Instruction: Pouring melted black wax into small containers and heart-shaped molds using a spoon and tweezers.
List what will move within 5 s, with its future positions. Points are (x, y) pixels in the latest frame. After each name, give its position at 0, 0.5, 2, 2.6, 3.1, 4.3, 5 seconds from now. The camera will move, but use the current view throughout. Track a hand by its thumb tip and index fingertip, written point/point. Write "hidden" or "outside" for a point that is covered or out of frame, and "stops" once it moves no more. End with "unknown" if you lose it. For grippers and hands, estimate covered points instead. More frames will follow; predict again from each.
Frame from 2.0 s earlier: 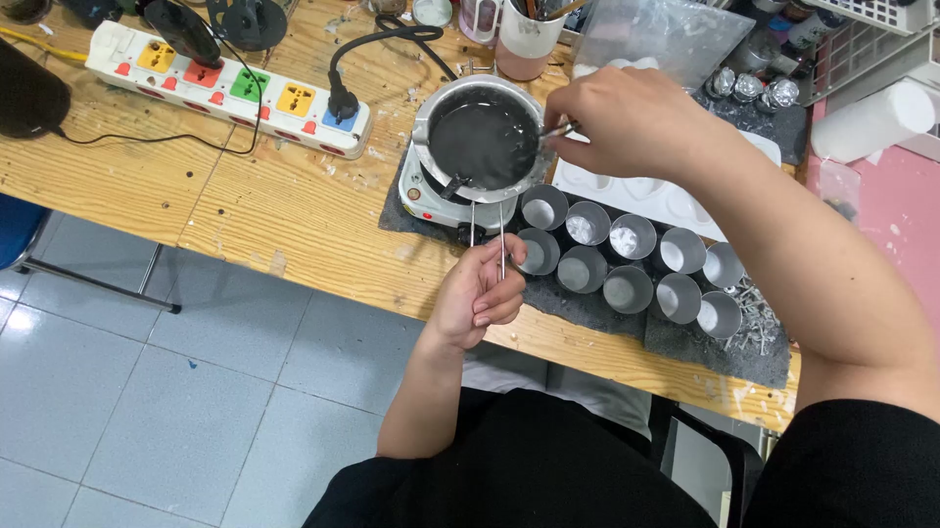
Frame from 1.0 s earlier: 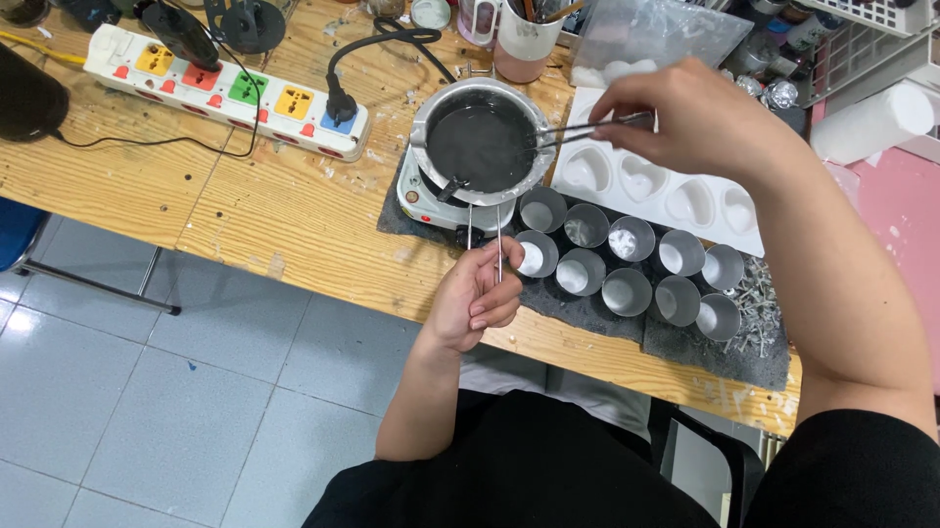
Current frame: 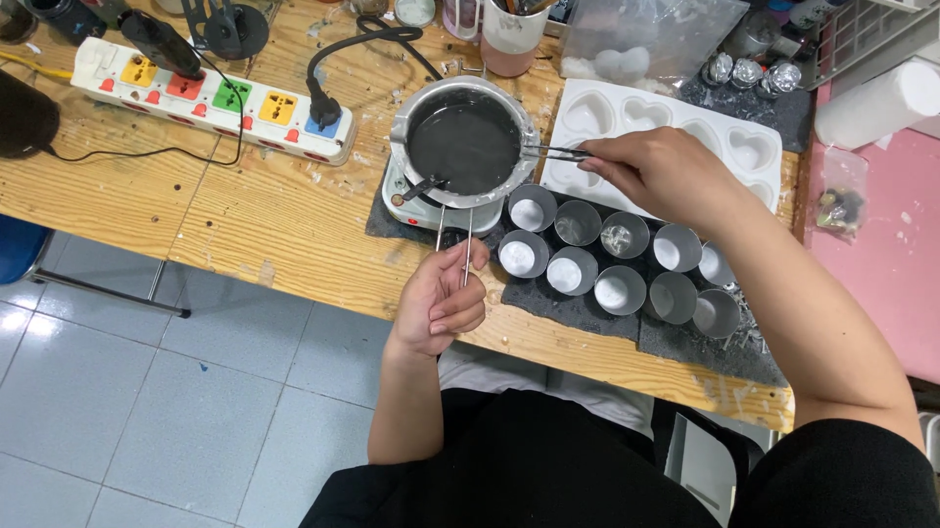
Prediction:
right hand: (588, 169)/(582, 152) (601, 160)/(593, 143) (586, 171)/(568, 189) (583, 179)/(573, 188) (582, 181)/(574, 186) (581, 184)/(571, 191) (578, 181)/(566, 194)

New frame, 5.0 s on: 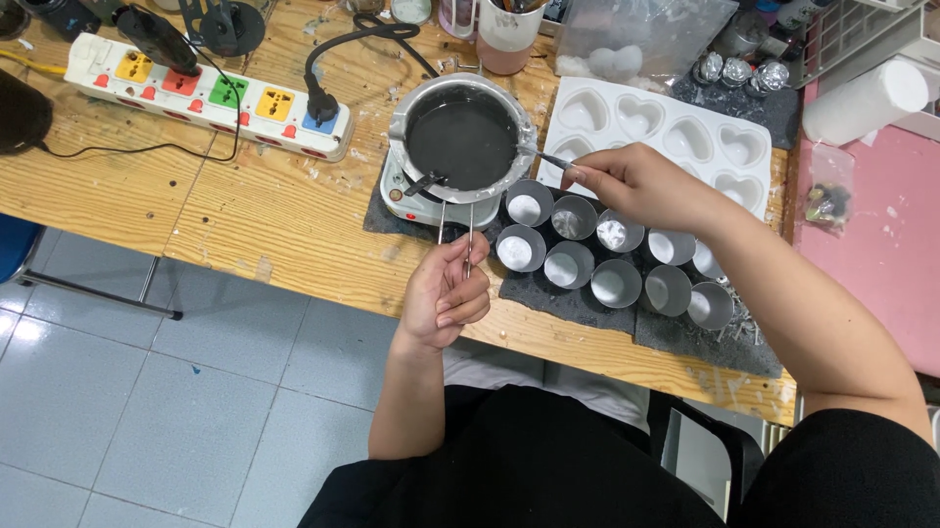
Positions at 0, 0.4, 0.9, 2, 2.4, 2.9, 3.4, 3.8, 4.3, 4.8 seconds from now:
metal tweezers: (560, 163) (562, 159) (555, 165) (556, 156) (535, 193) (541, 157) (527, 140) (534, 126) (551, 113) (545, 115)
left hand: (459, 239)/(470, 260) (460, 239)/(471, 261) (459, 239)/(470, 262) (464, 239)/(477, 264) (469, 237)/(482, 262) (471, 241)/(484, 266) (475, 241)/(488, 267) (487, 245)/(504, 265) stops
right hand: (575, 177)/(562, 190) (577, 166)/(564, 195) (572, 188)/(569, 173) (576, 164)/(559, 185) (552, 212)/(540, 218) (551, 173)/(558, 161) (532, 149)/(538, 138) (533, 138)/(539, 119) (542, 134)/(541, 119) (552, 121)/(554, 105)

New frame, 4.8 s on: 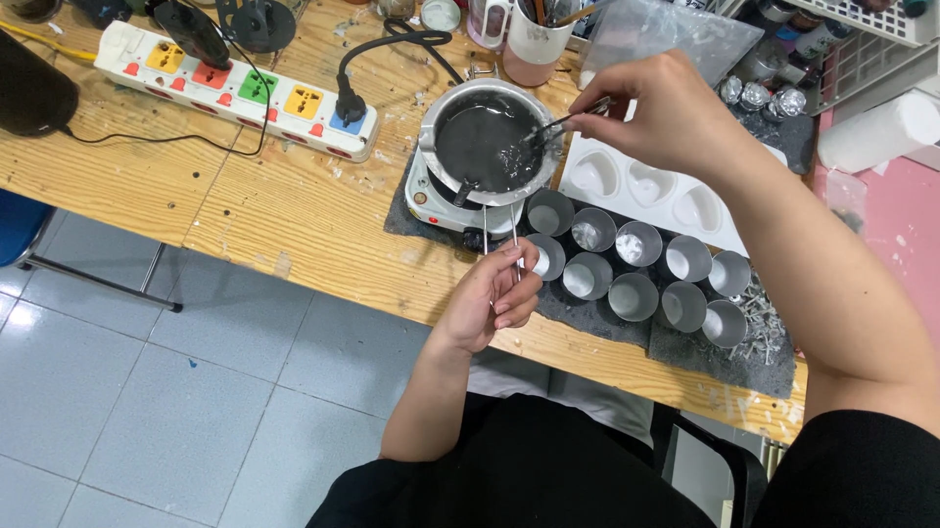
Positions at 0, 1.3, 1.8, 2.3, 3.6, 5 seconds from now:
metal tweezers: (570, 120) (580, 112) (597, 103) (587, 153) (576, 181) (567, 185)
left hand: (512, 246)/(525, 270) (507, 244)/(515, 267) (504, 241)/(514, 267) (484, 236)/(500, 261) (482, 237)/(495, 260) (487, 238)/(492, 264)
right hand: (576, 126)/(578, 111) (602, 93)/(624, 122) (637, 87)/(647, 102) (620, 173)/(600, 153) (598, 200)/(588, 191) (587, 197)/(563, 217)

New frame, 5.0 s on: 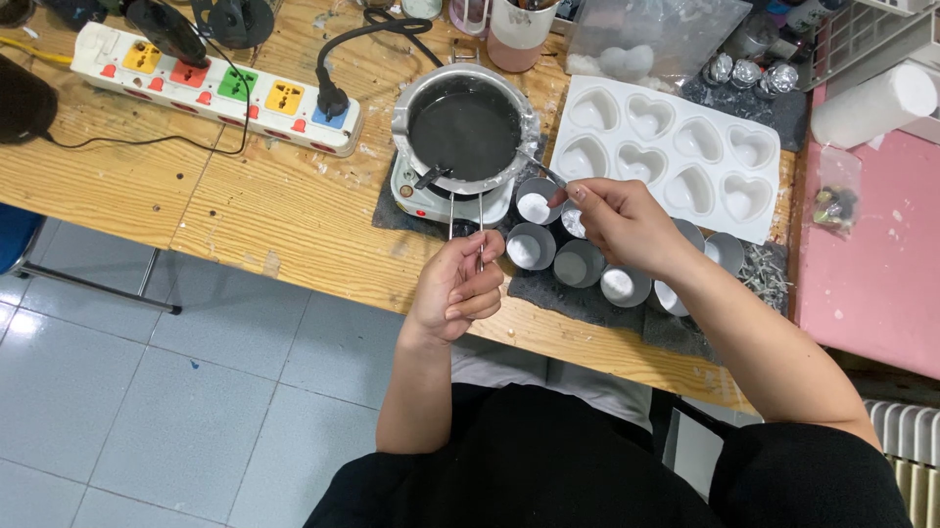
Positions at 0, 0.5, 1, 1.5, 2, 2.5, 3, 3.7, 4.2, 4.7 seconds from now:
metal tweezers: (554, 176) (548, 173) (538, 176) (509, 187) (540, 155) (539, 124) (554, 122) (558, 158) (559, 161) (538, 177)
left hand: (475, 233)/(481, 258) (480, 236)/(483, 263) (484, 238)/(487, 266) (486, 235)/(490, 264) (487, 238)/(493, 265) (488, 241)/(497, 264) (487, 237)/(507, 254) (450, 216)/(479, 254) (456, 218)/(474, 257) (461, 219)/(470, 259)
right hand: (574, 188)/(552, 209) (572, 183)/(550, 208) (560, 191)/(548, 207) (532, 202)/(523, 216) (555, 169)/(562, 162) (536, 140)/(545, 125) (562, 131)/(568, 114) (575, 174)/(567, 157) (572, 177)/(568, 160) (555, 199)/(550, 178)

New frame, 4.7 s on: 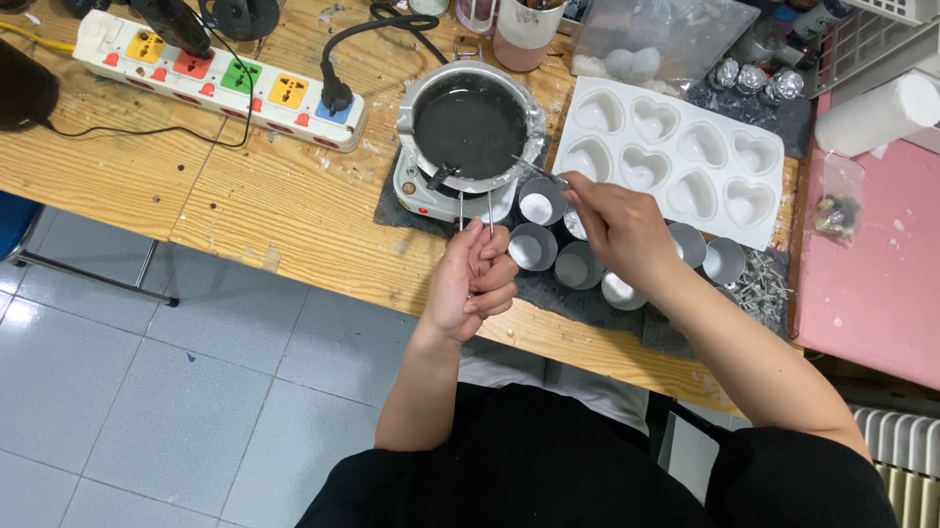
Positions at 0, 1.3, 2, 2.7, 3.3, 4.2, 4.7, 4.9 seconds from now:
metal tweezers: (551, 176) (518, 176) (571, 171) (583, 132) (572, 108) (569, 131) (559, 146) (567, 145)
left hand: (473, 217)/(481, 257) (485, 226)/(482, 261) (488, 229)/(484, 262) (483, 232)/(477, 263) (470, 232)/(466, 259) (446, 226)/(446, 253) stops
right hand: (568, 198)/(563, 177) (534, 206)/(534, 187) (578, 187)/(571, 155) (598, 157)/(592, 122) (592, 126)/(585, 102) (592, 149)/(580, 124) (580, 164)/(569, 140) (588, 163)/(576, 134)

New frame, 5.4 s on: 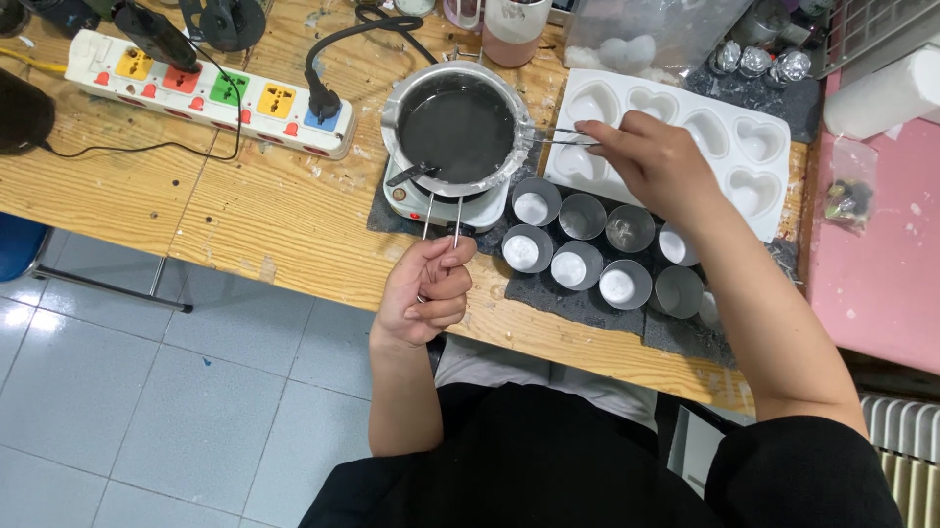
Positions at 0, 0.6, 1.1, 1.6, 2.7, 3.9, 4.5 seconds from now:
metal tweezers: (570, 136) (577, 141) (575, 150) (580, 157) (567, 192) (570, 187) (570, 185)
left hand: (447, 238)/(440, 265) (444, 243)/(443, 268) (421, 239)/(436, 233) (432, 230)/(399, 198) (425, 211)/(386, 187) stops
right hand: (594, 156)/(581, 126) (603, 153)/(581, 125) (608, 167)/(584, 138) (602, 174)/(587, 149) (604, 218)/(575, 184) (603, 215)/(582, 179) (610, 207)/(582, 174)

